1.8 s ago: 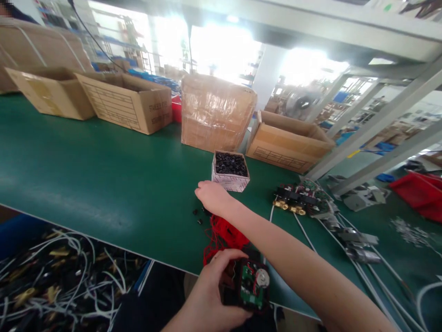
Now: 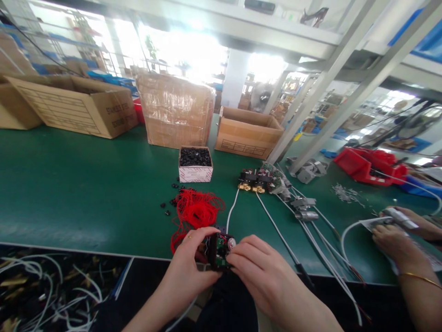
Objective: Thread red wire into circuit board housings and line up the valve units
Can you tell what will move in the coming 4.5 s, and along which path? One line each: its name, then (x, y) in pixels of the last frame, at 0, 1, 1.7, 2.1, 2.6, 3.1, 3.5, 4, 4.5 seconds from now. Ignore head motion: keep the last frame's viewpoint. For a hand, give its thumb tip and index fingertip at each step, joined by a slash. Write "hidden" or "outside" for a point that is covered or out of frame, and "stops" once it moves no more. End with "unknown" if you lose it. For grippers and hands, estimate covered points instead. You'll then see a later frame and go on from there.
black valve unit with circuit board and white cable: (219, 251) (218, 250) (214, 250) (211, 253) (226, 253) (237, 245) (249, 240) (252, 245) (252, 220)
left hand: (217, 268)/(219, 234) (216, 267)/(220, 234) (214, 267)/(219, 233) (213, 275)/(211, 237) (225, 269)/(216, 236) (238, 249)/(225, 236) (245, 245)/(233, 226) (236, 242)/(237, 229) (250, 232)/(242, 212)
right hand: (234, 265)/(225, 268) (229, 249)/(222, 256) (236, 253)/(226, 260) (248, 242)/(242, 246) (222, 281)/(230, 240) (226, 271)/(237, 255) (246, 260)/(243, 250) (252, 256)/(237, 245) (244, 225)/(256, 211)

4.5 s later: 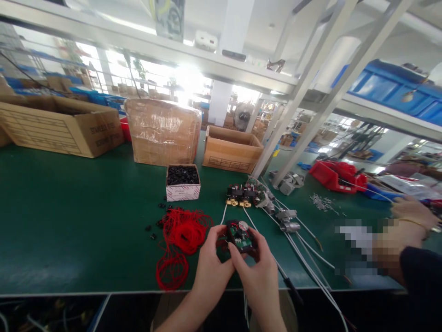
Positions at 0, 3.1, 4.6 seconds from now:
black valve unit with circuit board and white cable: (238, 239) (220, 194) (220, 194)
black valve unit with circuit board and white cable: hidden outside (198, 272)
left hand: (239, 251)/(230, 230) outside (202, 287)/(192, 249)
right hand: (232, 244)/(243, 228) outside (199, 286)/(212, 270)

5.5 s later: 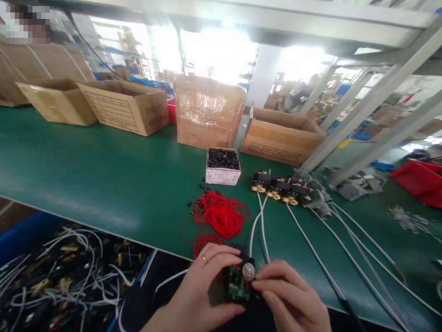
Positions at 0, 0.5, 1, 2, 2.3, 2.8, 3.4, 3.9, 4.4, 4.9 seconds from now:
black valve unit with circuit board and white cable: (240, 279) (241, 296) (243, 289) (240, 279) (237, 276) (238, 271) (241, 285) stops
thin red wire loop: hidden (204, 251) (214, 236) (215, 230) (215, 229) (254, 231) (250, 290) (248, 291) (245, 288) (245, 287)
left hand: (239, 310)/(243, 268) (250, 330)/(246, 275) (235, 309)/(242, 274) (244, 318)/(242, 255) (240, 309)/(242, 256) (233, 291)/(241, 246) (231, 261)/(243, 263) (241, 270)/(247, 266) (235, 262)/(245, 264) (235, 262)/(245, 263)
right hand: (261, 286)/(251, 288) (212, 243)/(201, 242) (226, 222)/(223, 224) (197, 236)/(197, 239) (213, 222)/(212, 222) (263, 229)/(264, 229) (265, 305)/(268, 312) (258, 273)/(258, 277) (255, 268)/(259, 275) (249, 260)/(255, 268)

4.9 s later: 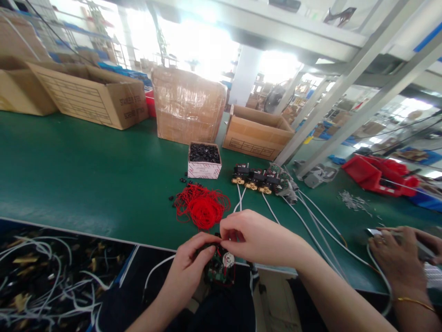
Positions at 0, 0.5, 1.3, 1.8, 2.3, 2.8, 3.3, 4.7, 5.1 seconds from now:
left hand: (214, 246)/(223, 246) (213, 244)/(223, 246) (215, 246)/(225, 247) (213, 247)/(223, 244) (212, 266)/(223, 239) (212, 276)/(223, 237) (208, 258)/(220, 239) (212, 246)/(223, 244) (208, 268)/(221, 236)
right hand: (227, 242)/(231, 248) (222, 245)/(224, 248) (231, 250)/(230, 251) (234, 253)/(231, 251) (232, 277)/(226, 254) (228, 279)/(225, 253) (230, 252)/(228, 248) (235, 247)/(236, 251) (231, 272)/(224, 252)

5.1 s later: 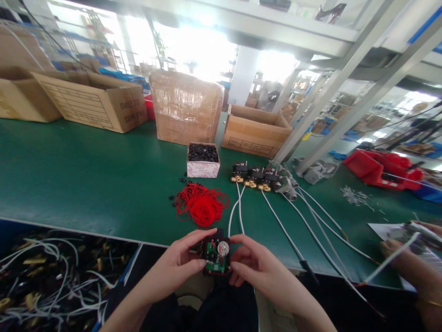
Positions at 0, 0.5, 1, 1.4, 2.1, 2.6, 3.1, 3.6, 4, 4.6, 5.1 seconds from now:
black valve unit with circuit board and white cable: (216, 255) (216, 255) (217, 255) (214, 254) (209, 247) (207, 241) (209, 243) (208, 242) (222, 245) (223, 244) (221, 241)
small black plastic piece: hidden hidden hidden hidden hidden hidden hidden (222, 187) (237, 236) hidden hidden
left hand: (207, 263)/(220, 232) (210, 272)/(220, 235) (211, 278)/(218, 234) (208, 283)/(216, 232) (202, 274)/(210, 228) (206, 267)/(208, 225) (201, 269)/(209, 226) (202, 266)/(209, 225) (215, 262)/(224, 227) (220, 257)/(229, 226) (218, 256)/(227, 225)
right hand: (229, 266)/(223, 248) (223, 275)/(224, 248) (218, 278)/(222, 249) (219, 275)/(219, 253) (216, 186)/(209, 187) (205, 187)/(201, 188) (207, 187)/(206, 188) (225, 189)/(222, 190) (241, 240)/(237, 239) (238, 244)/(229, 245) (237, 241)/(224, 237)

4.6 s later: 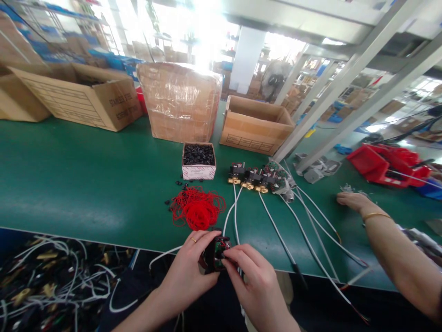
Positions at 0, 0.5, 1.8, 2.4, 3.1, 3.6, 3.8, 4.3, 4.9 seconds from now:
black valve unit with circuit board and white cable: (216, 254) (215, 250) (204, 256) stops
left hand: (214, 265)/(222, 235) (212, 264)/(221, 234) (193, 258)/(206, 234) (195, 271)/(206, 235) (197, 274)/(205, 235) (200, 279)/(205, 235) stops
right hand: (229, 258)/(221, 259) (228, 257)/(215, 253) (215, 260)/(205, 255) (209, 269)/(205, 257) (210, 272)/(209, 256) (206, 273)/(207, 255) (203, 277)/(207, 257) (214, 265)/(207, 257) (208, 272)/(208, 255)

